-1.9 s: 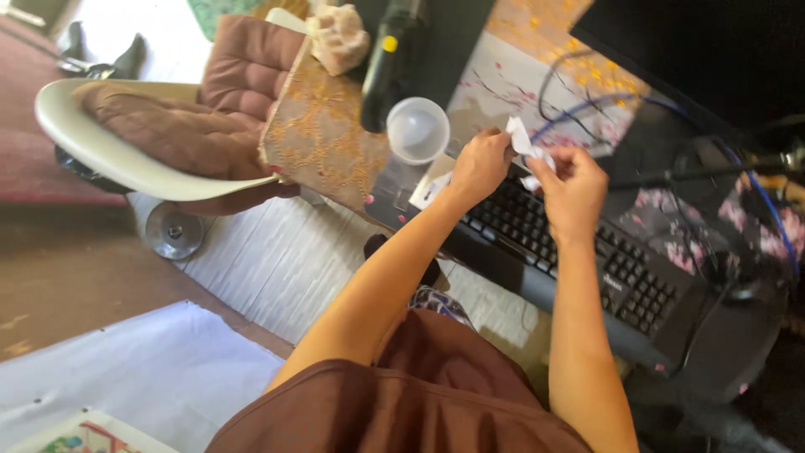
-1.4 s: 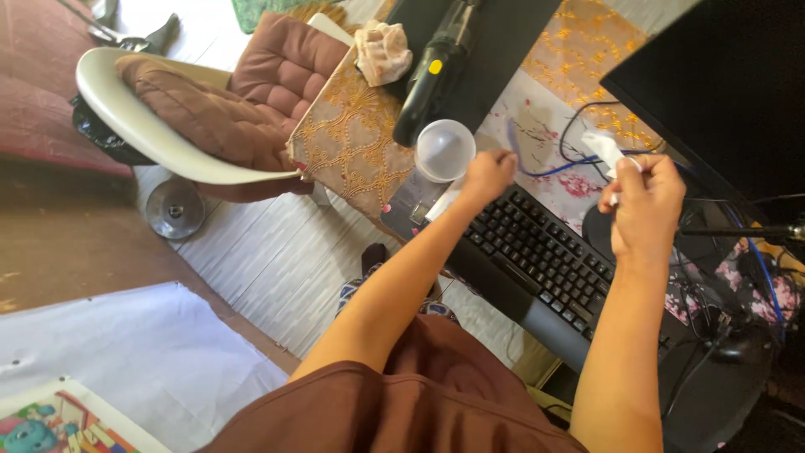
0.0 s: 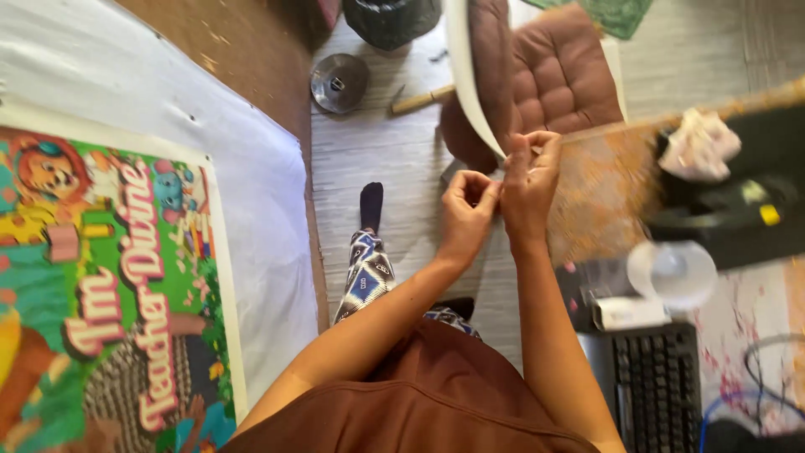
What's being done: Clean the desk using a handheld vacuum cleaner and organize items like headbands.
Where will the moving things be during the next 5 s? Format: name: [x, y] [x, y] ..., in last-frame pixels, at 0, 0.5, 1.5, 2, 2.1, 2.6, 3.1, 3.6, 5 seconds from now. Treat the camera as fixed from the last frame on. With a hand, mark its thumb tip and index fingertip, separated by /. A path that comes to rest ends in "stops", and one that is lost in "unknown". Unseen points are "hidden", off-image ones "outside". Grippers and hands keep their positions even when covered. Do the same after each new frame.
black handheld vacuum cleaner: [729, 211] [729, 211] [729, 211] [775, 221] [773, 222] [738, 338] outside outside outside
crumpled white wipe: [508, 159] [448, 82] hidden hidden hidden hidden hidden hidden hidden
left hand: [497, 181]/[491, 185] [372, 81]/[372, 85] [610, 211]/[612, 207] [699, 253]/[689, 231] [697, 256]/[686, 241] [573, 289]/[581, 285] outside outside outside
right hand: [522, 137]/[521, 143] [439, 56]/[441, 55] [592, 293]/[588, 285] [576, 386]/[571, 377] [577, 392]/[572, 380] [603, 312]/[621, 319] outside outside outside

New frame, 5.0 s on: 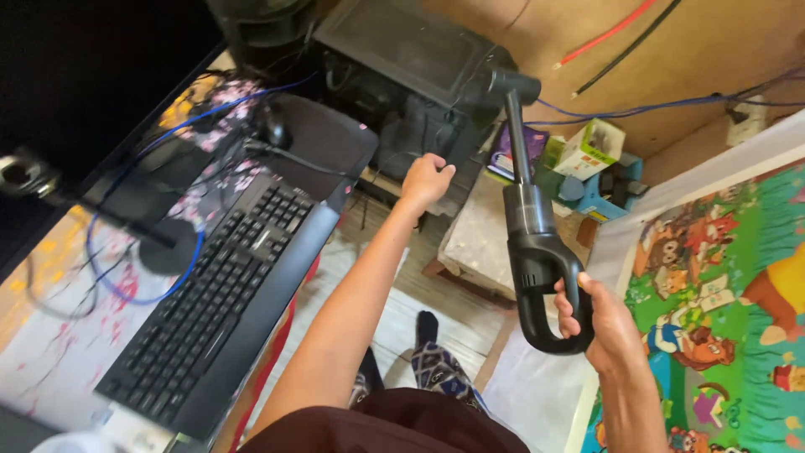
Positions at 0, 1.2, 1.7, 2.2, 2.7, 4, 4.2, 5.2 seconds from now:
black handheld vacuum cleaner: [532, 233] [567, 98] [502, 70] [497, 64] [528, 61] [526, 82] [541, 104] [522, 76]
thin black headset cable: [434, 120] [441, 34] [433, 35] [438, 39] [440, 39] [431, 43] [436, 36] [436, 44]
left hand: [455, 167]/[442, 162] [403, 81]/[411, 67] [398, 86]/[409, 70] [397, 93]/[411, 73] stops
right hand: [584, 275]/[561, 287] [585, 121]/[590, 88] [508, 89]/[511, 51] [511, 83]/[506, 46] [555, 72]/[551, 29] [560, 93]/[586, 80] [583, 115]/[612, 102] [533, 86]/[562, 69]

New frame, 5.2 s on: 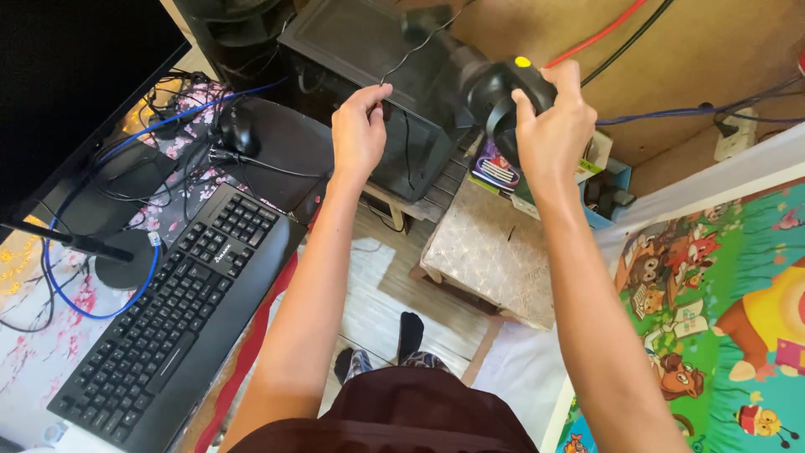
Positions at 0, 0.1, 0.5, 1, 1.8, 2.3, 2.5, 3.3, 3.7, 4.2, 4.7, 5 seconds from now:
black handheld vacuum cleaner: [491, 88] [487, 91] [503, 127] [473, 113] [439, 76] [410, 62] [416, 71] [435, 111] [527, 185] [539, 185] [539, 126] [584, 169]
thin black headset cable: [415, 50] [413, 50] [421, 57] [419, 55] [411, 56] [394, 46] [381, 79] [386, 48] [424, 74] [446, 70] stops
left hand: [377, 106]/[386, 85] [376, 109]/[386, 87] [383, 112]/[393, 94] [380, 112]/[390, 93] [376, 112]/[387, 92] [371, 111]/[383, 89] [372, 112]/[383, 89] [344, 103]/[358, 78] [398, 130]/[412, 108] [414, 140]/[428, 112] stops
right hand: [514, 96]/[543, 79] [515, 95]/[544, 79] [548, 133]/[579, 121] [521, 112]/[547, 97] [462, 80]/[484, 57] [435, 59]/[456, 39] [453, 66]/[474, 40] [475, 103]/[497, 82] [590, 200]/[630, 177] [588, 212]/[624, 206] [583, 128]/[617, 120] [660, 161]/[694, 146]

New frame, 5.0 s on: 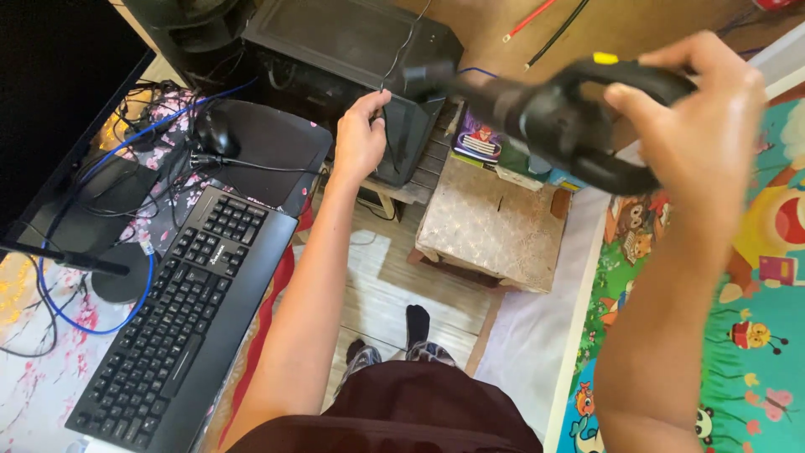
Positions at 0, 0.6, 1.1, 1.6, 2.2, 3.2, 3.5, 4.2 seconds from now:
black handheld vacuum cleaner: [543, 120] [535, 143] [522, 167] [469, 169] [449, 178] [440, 184] [419, 179] [369, 182]
thin black headset cable: [401, 49] [394, 51] [393, 47] [377, 115] [376, 66] [394, 90] [383, 97] [361, 98]
left hand: [378, 120]/[385, 93] [372, 114]/[377, 87] [377, 114]/[384, 87] [360, 102]/[366, 81] [360, 106]/[367, 90] [409, 139]/[362, 152] [367, 146]/[347, 154] [325, 172]/[317, 163]
right hand: [611, 99]/[641, 79] [600, 130]/[630, 107] [584, 176]/[612, 163] [496, 227]/[511, 205] [486, 215]/[495, 196] [457, 255]/[467, 227] [457, 230]/[479, 218] [390, 163]/[409, 184]

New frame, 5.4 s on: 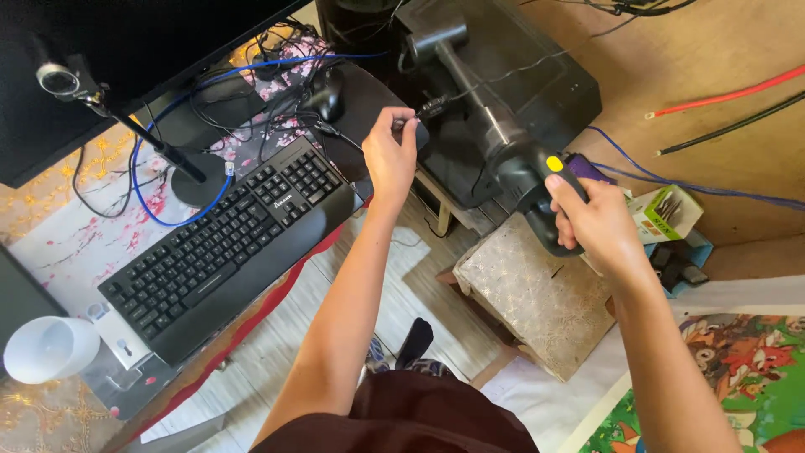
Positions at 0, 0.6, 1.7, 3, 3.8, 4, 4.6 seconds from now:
black handheld vacuum cleaner: [513, 148] [464, 119] [567, 285] [632, 245] [693, 135] [694, 122] [693, 83]
thin black headset cable: [503, 76] [508, 70] [531, 93] [548, 75] [573, 96] stops
left hand: [412, 118]/[408, 113] [411, 114]/[410, 108] [450, 140]/[448, 133] [443, 135]/[442, 130] [540, 145]/[538, 140] [620, 170]/[622, 164] [577, 156]/[577, 151]
right hand: [550, 184]/[557, 212] [441, 173]/[469, 170] [545, 349]/[576, 355] [700, 276]/[675, 306] outside/[768, 146] outside/[768, 123] [785, 71]/[762, 79]

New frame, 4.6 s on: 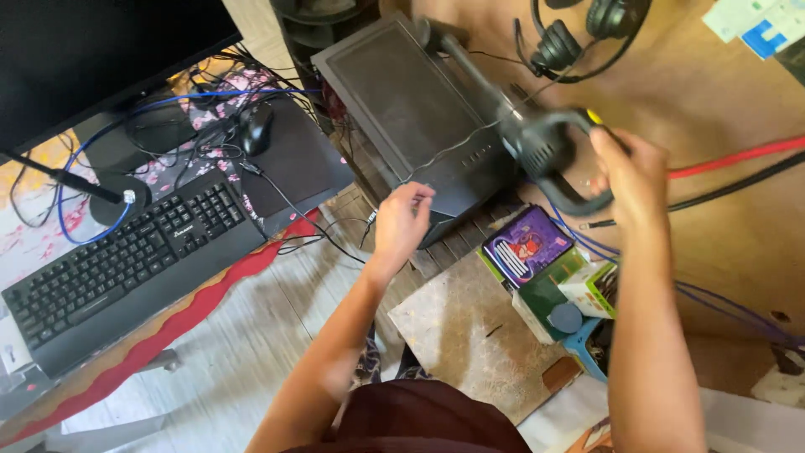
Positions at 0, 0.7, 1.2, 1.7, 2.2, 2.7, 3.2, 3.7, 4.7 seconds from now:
black handheld vacuum cleaner: [531, 138] [527, 255] [321, 268] [176, 165] [176, 103] [195, 91] [210, 167] [170, 170] [165, 213]
left hand: [429, 199]/[431, 194] [401, 195]/[397, 171] [304, 212]/[310, 204] [208, 210]/[223, 181] [138, 182]/[138, 176] [164, 190]/[164, 187] [157, 216]/[157, 212] [149, 220]/[152, 216] [167, 240]/[171, 235]
right hand: [599, 133]/[591, 139] [579, 282]/[598, 274] [344, 288]/[387, 272] [218, 233]/[247, 214] [208, 147]/[237, 159] [225, 143]/[256, 139] [250, 209]/[271, 198] [209, 215]/[229, 201] [189, 259]/[217, 250]

